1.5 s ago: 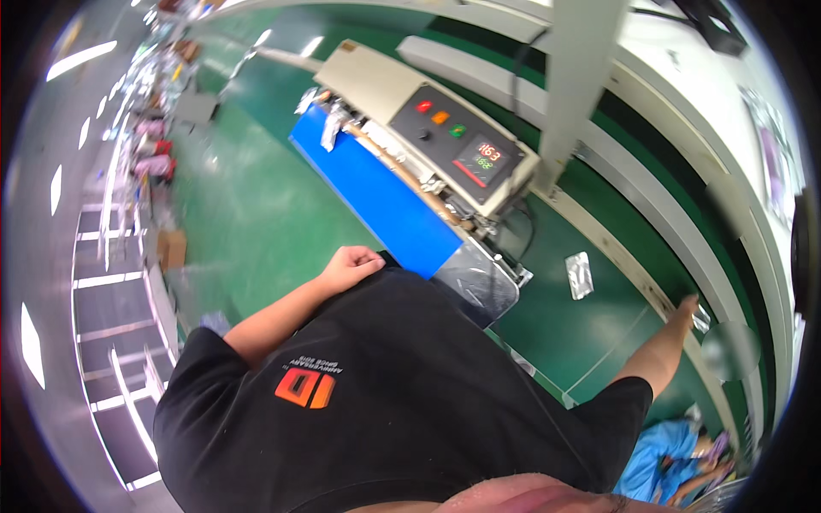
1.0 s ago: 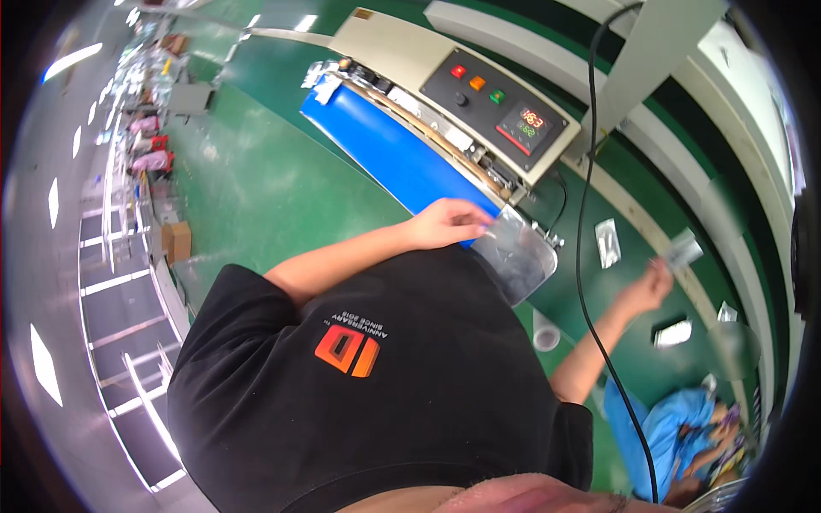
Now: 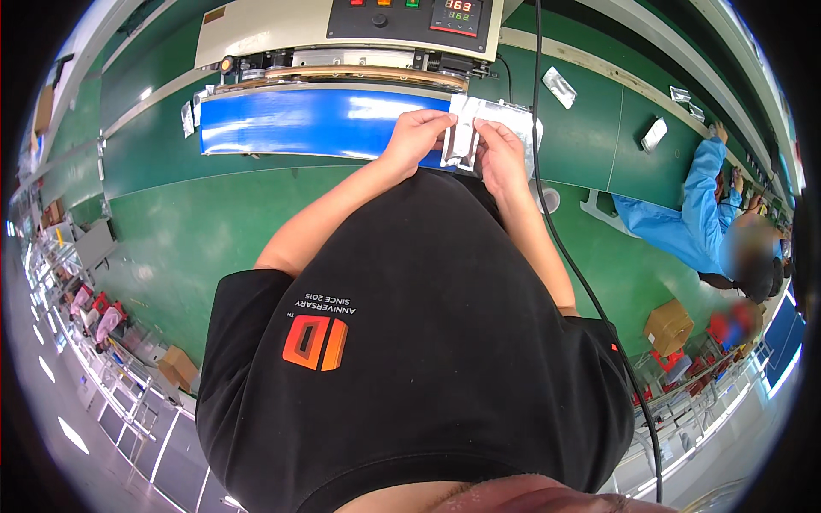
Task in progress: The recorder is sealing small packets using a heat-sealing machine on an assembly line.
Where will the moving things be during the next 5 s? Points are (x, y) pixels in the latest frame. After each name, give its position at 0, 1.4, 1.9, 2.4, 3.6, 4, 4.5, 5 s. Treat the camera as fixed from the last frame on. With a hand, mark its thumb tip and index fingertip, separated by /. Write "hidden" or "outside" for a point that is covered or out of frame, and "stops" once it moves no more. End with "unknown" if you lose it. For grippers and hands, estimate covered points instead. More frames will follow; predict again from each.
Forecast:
silver foil packet: (462, 132) (455, 117) (404, 109) (342, 99) (233, 101) (198, 114) (186, 118) hidden
left hand: (454, 117)/(459, 121) (446, 98)/(449, 105) (393, 90)/(398, 97) (334, 126)/(338, 127) (249, 110)/(220, 102) (214, 122)/(189, 118) (198, 123)/(176, 122) (190, 133)/(185, 133)
right hand: (483, 122)/(477, 123) (473, 105)/(468, 107) (423, 94)/(418, 98) (449, 122)/(447, 138) (499, 120)/(501, 144) (504, 118)/(505, 144) (500, 118)/(501, 143) (494, 128)/(492, 150)

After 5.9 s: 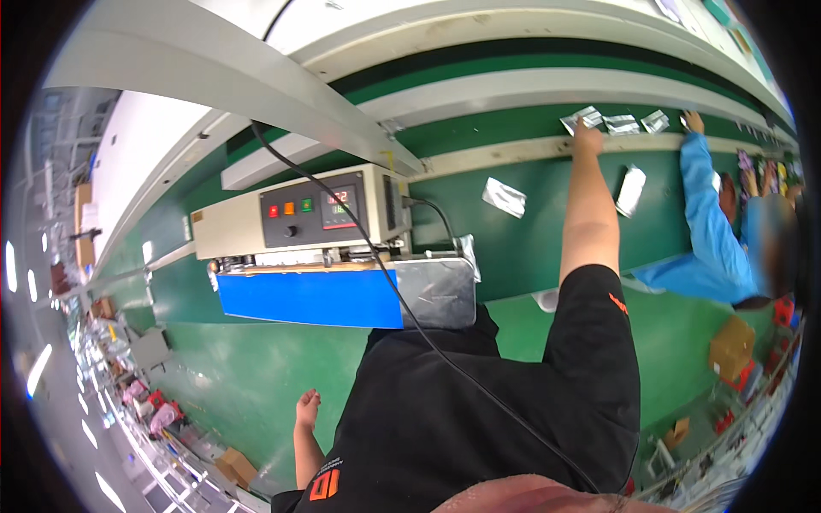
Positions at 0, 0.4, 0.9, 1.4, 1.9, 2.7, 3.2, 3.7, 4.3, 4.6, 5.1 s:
silver foil packet: (581, 121) (562, 116) (386, 321) (361, 326) (358, 316) (319, 311) (263, 302) (263, 302) (263, 302) (263, 302) hidden
silver foil packet: (621, 124) (621, 124) (621, 124) (621, 124) (621, 124) (621, 124) (621, 124) (621, 124) (511, 136) (376, 303) (363, 317)
left hand: (319, 392)/(316, 389) (337, 371)/(337, 362) (405, 288)/(411, 284) (385, 284)/(391, 285) (384, 274)/(390, 275) (349, 267)/(356, 268) (298, 299)/(302, 297) (287, 342)/(289, 341) (337, 322)/(338, 315) (391, 289)/(398, 281) (388, 284)/(396, 282)
right hand: (577, 117)/(586, 134) (556, 116)/(568, 117) (421, 294)/(424, 289) (410, 285)/(407, 286) (409, 274)/(409, 280) (372, 266)/(370, 268) (414, 305)/(416, 310) (577, 137)/(579, 129) (520, 140)/(523, 128) (421, 289)/(424, 276) (414, 286)/(415, 284)

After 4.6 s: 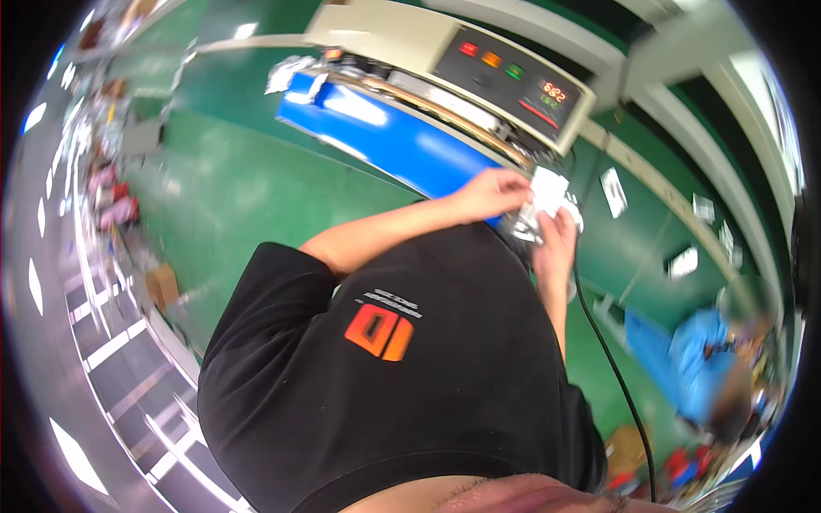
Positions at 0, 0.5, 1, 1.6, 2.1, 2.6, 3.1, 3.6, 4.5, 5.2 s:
silver foil packet: (541, 203) (525, 207) (524, 198) (489, 177) (433, 126) (433, 126) (433, 126) (433, 126) hidden hidden
silver foil packet: (703, 208) (703, 208) (703, 208) (703, 208) (703, 208) (703, 208) (683, 170) (549, 221) (529, 202) (474, 171)
left hand: (530, 197)/(532, 194) (518, 189)/(521, 193) (513, 176)/(514, 180) (489, 154)/(491, 159) (424, 135)/(424, 135) (425, 189)/(422, 189) (436, 224)/(434, 223) (533, 197)/(535, 198) (518, 174)/(520, 179) (482, 147)/(484, 153)
right hand: (545, 214)/(550, 205) (539, 207)/(536, 205) (534, 193)/(529, 193) (510, 168)/(505, 169) (468, 188)/(465, 192) (672, 205)/(666, 205) (676, 162)/(675, 168) (547, 213)/(555, 207) (536, 193)/(533, 194) (500, 164)/(497, 166)

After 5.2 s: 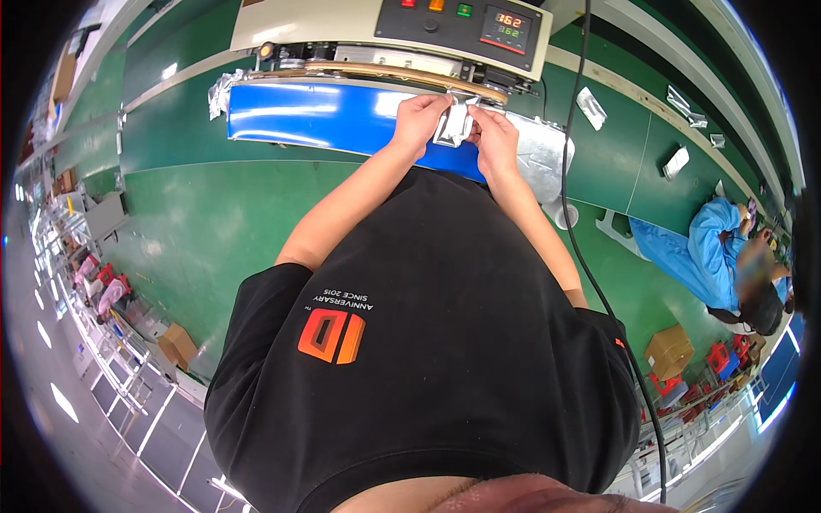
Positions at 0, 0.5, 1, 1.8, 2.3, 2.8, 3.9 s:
silver foil packet: (455, 121) (391, 83) (391, 83) (391, 83) (391, 83) hidden hidden
silver foil packet: (679, 100) (679, 100) (679, 100) (606, 99) (516, 149) (508, 147) (496, 131)
left hand: (449, 98)/(453, 103) (391, 138)/(393, 141) (390, 174)/(392, 179) (498, 145)/(497, 136) (499, 138)/(502, 142) (496, 124)/(498, 129) (484, 108)/(486, 112)
right hand: (473, 109)/(470, 112) (523, 154)/(518, 165) (645, 97)/(655, 100) (598, 111)/(602, 105) (523, 146)/(520, 143) (519, 137)/(516, 139) (507, 120)/(503, 121)

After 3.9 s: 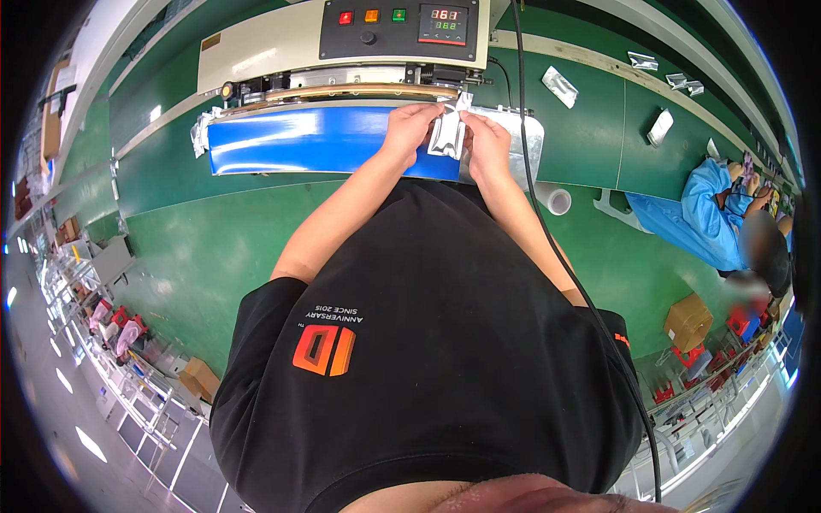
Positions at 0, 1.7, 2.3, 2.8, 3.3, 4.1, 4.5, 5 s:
silver foil packet: (449, 127) (250, 124) (250, 124) hidden hidden hidden hidden hidden
silver foil packet: (643, 60) (626, 48) (528, 103) (458, 134) (459, 126) (391, 119) (271, 122) (271, 122)
silver foil packet: (676, 80) (676, 80) (676, 80) (676, 80) (676, 80) (676, 80) (676, 80) (632, 56)
left hand: (441, 106)/(445, 110) (383, 201)/(374, 207) (475, 127)/(478, 116) (455, 121)/(460, 122) (450, 110)/(456, 114) (381, 116)/(382, 116) (378, 152)/(374, 155) (382, 192)/(377, 196)
right hand: (466, 114)/(463, 115) (614, 48)/(618, 61) (541, 117)/(548, 112) (480, 127)/(476, 126) (477, 117)/(475, 123) (424, 120)/(424, 130) (577, 91)/(571, 96) (616, 58)/(628, 69)

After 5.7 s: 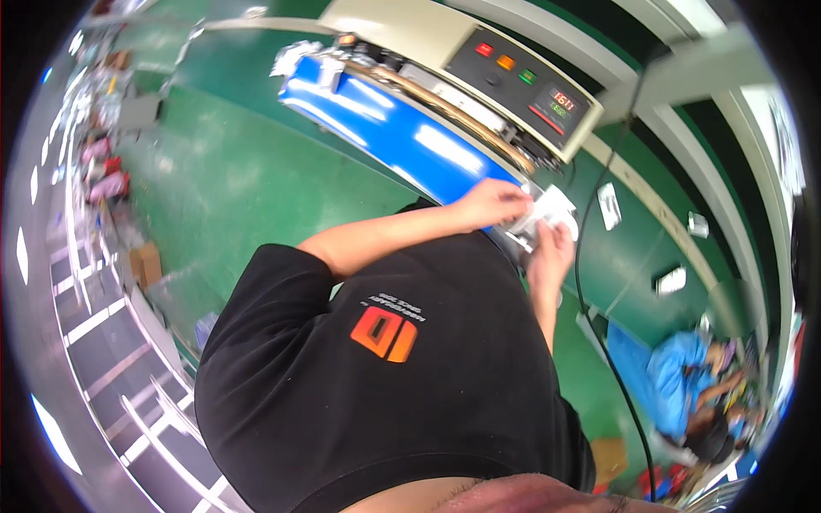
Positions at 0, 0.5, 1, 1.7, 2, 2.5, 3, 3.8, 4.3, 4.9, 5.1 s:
silver foil packet: (539, 215) (520, 208) (537, 199) (527, 190) (486, 161) (479, 108) (479, 108) (479, 108) (479, 108) hidden hidden
silver foil packet: (698, 224) (698, 224) (698, 224) (698, 224) (698, 224) (698, 224) (682, 199) (546, 204) (535, 208) (543, 201) (543, 198)
left hand: (524, 207)/(527, 204) (516, 187)/(516, 192) (517, 176)/(517, 184) (506, 167)/(506, 175) (481, 148)/(483, 155) (407, 166)/(398, 174) (404, 216)/(394, 220) (529, 203)/(531, 203) (519, 188)/(521, 194) (517, 176)/(519, 181) (515, 173)/(516, 178)
right hand: (547, 223)/(556, 218) (529, 205)/(526, 206) (534, 194)/(530, 195) (524, 184)/(519, 184) (501, 164)/(496, 166) (550, 227)/(543, 231) (680, 196)/(673, 204) (535, 217)/(541, 208) (536, 204)/(533, 204) (534, 195)/(529, 193) (532, 191)/(527, 191)

